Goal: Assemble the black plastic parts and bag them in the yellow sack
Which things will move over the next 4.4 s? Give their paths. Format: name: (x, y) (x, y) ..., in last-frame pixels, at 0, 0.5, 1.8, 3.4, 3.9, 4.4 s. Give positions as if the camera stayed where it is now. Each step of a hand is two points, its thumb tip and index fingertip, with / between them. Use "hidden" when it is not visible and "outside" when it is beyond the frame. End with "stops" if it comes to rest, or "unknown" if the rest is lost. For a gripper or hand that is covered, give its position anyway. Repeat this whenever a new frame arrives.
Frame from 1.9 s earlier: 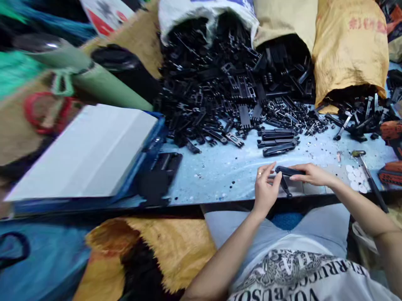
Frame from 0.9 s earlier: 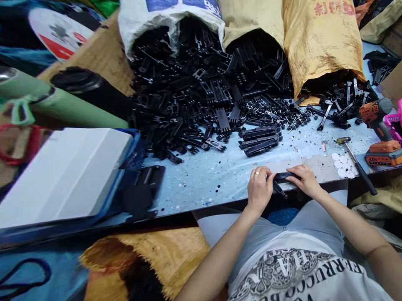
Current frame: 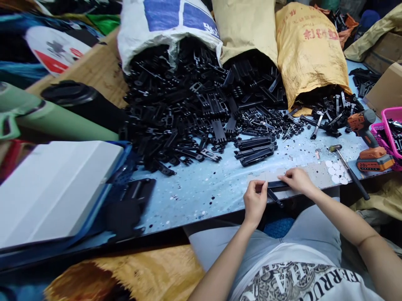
long black plastic bar: (278, 184) (278, 189) (274, 184) (283, 175) (288, 169) (295, 175)
short black slotted link: (274, 196) (271, 204) hidden (276, 187) (280, 183) hidden
black plastic arm with shiny strip: hidden hidden (303, 188) (313, 181) stops
left hand: (266, 184)/(264, 185) (261, 190)/(261, 188) (299, 193)/(293, 178) (265, 172)/(264, 168) (271, 173)/(278, 165) unknown
right hand: (277, 176)/(283, 180) (250, 110)/(249, 108) (304, 192)/(308, 186) (300, 138)/(296, 136) (303, 169)/(301, 165) (306, 172)/(306, 172)

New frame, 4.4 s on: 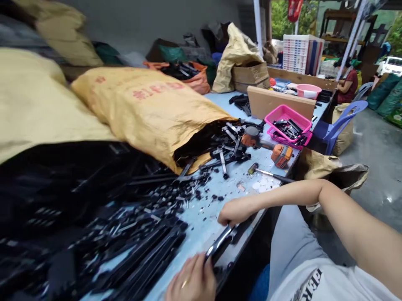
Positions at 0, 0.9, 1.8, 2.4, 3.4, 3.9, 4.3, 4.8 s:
long black plastic bar: (219, 242) (226, 245) outside outside (220, 289) (182, 260) (177, 267) (177, 267)
black plastic arm with shiny strip: (242, 232) (244, 231) outside (223, 285) hidden hidden hidden hidden
right hand: (232, 223)/(231, 225) (241, 232)/(233, 231) outside/(264, 287) (215, 295)/(237, 270) (176, 296)/(171, 293) (154, 192)/(154, 184) (131, 195)/(139, 186) (216, 228)/(206, 220)

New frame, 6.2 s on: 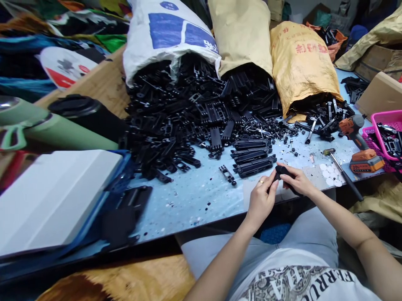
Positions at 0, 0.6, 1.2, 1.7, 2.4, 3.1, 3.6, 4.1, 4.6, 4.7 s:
long black plastic bar: (288, 178) (285, 180) (275, 187) (266, 188) (265, 190) (275, 191) (275, 191) (273, 192) (279, 189) (279, 188)
short black slotted link: (275, 177) hidden hidden hidden hidden (270, 206) (270, 206) (267, 207) hidden hidden
black plastic arm with shiny strip: (311, 130) (311, 130) (309, 123) (297, 191) (292, 193) (301, 187) stops
left hand: (276, 182)/(277, 169) (276, 181)/(276, 170) (273, 189)/(278, 180) (284, 190)/(286, 181) (292, 203)/(283, 183) (296, 167)/(295, 159) (264, 171)/(265, 166) (253, 201)/(255, 196) (271, 194)/(273, 186) (273, 194)/(277, 187)
right hand: (282, 177)/(276, 164) (279, 183)/(275, 166) (308, 128)/(314, 119) (296, 196)/(299, 191) (294, 196)/(296, 191) (299, 167)/(299, 166) (304, 161)/(303, 159) (297, 169)/(296, 167) (289, 188)/(284, 179) (288, 189)/(282, 183)

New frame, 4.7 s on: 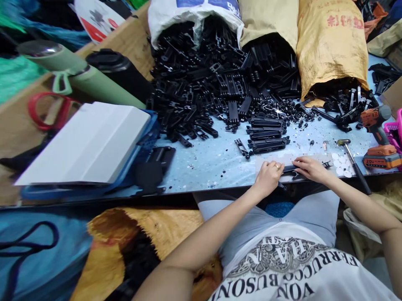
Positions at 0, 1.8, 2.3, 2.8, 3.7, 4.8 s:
short black slotted link: hidden hidden hidden (281, 174) (294, 170) hidden
right hand: (297, 170)/(291, 164) (317, 142)/(316, 141) (316, 141)/(316, 141) (314, 146)/(314, 146) (298, 165)/(294, 163) (303, 170)/(309, 162)

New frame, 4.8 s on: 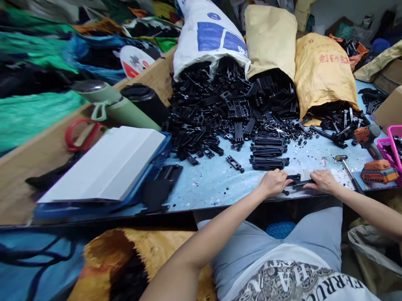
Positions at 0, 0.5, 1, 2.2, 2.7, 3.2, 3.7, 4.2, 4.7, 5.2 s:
long black plastic bar: (286, 179) (282, 206) (292, 209) (265, 172) stops
black plastic arm with shiny strip: (305, 183) (305, 203) hidden hidden hidden hidden hidden hidden hidden hidden
long black plastic bar: hidden hidden hidden hidden hidden (299, 140) (301, 178) (303, 179) (302, 181) (311, 179)
short black slotted link: hidden hidden hidden hidden hidden hidden (279, 175) (286, 179) (292, 173) (296, 172)
left hand: (291, 180)/(285, 177) (283, 195)/(277, 202) (288, 227)/(289, 196) (248, 171)/(244, 156) (224, 125)/(218, 124) (230, 126)/(223, 127) (276, 176)/(278, 166) (285, 183)/(288, 174) (292, 178)/(294, 167) (297, 177)/(298, 167)
right hand: (304, 185)/(310, 177) (311, 215)/(315, 204) (287, 175)/(280, 170) (285, 111)/(291, 110) (289, 117)/(291, 117) (296, 144)/(296, 136) (300, 186)/(297, 174) (301, 173)/(296, 165) (299, 174)/(294, 162) (301, 173)/(297, 165)

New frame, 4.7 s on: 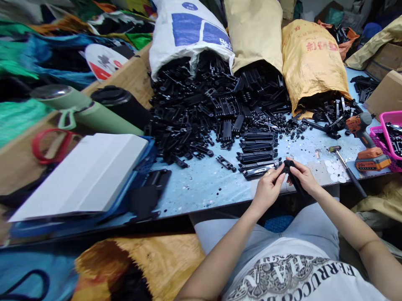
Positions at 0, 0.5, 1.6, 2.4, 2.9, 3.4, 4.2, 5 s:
short black slotted link: (226, 163) (226, 163) (226, 163) (226, 165) (272, 172) (282, 172) hidden hidden
long black plastic bar: (295, 178) (303, 175) (387, 139) (299, 161) (290, 178) (293, 171) (284, 176) (276, 180)
left hand: (283, 176)/(285, 164) (288, 174)/(288, 164) (274, 172)/(268, 169) (223, 155)/(220, 157) (273, 172)/(278, 165) (283, 178)/(285, 167) unknown
right hand: (290, 171)/(285, 159) (292, 170)/(288, 162) (376, 140)/(383, 133) (296, 167)/(300, 158) (289, 164)/(284, 157) (287, 177)/(283, 162) (288, 161)/(283, 151) (311, 168)/(308, 162)

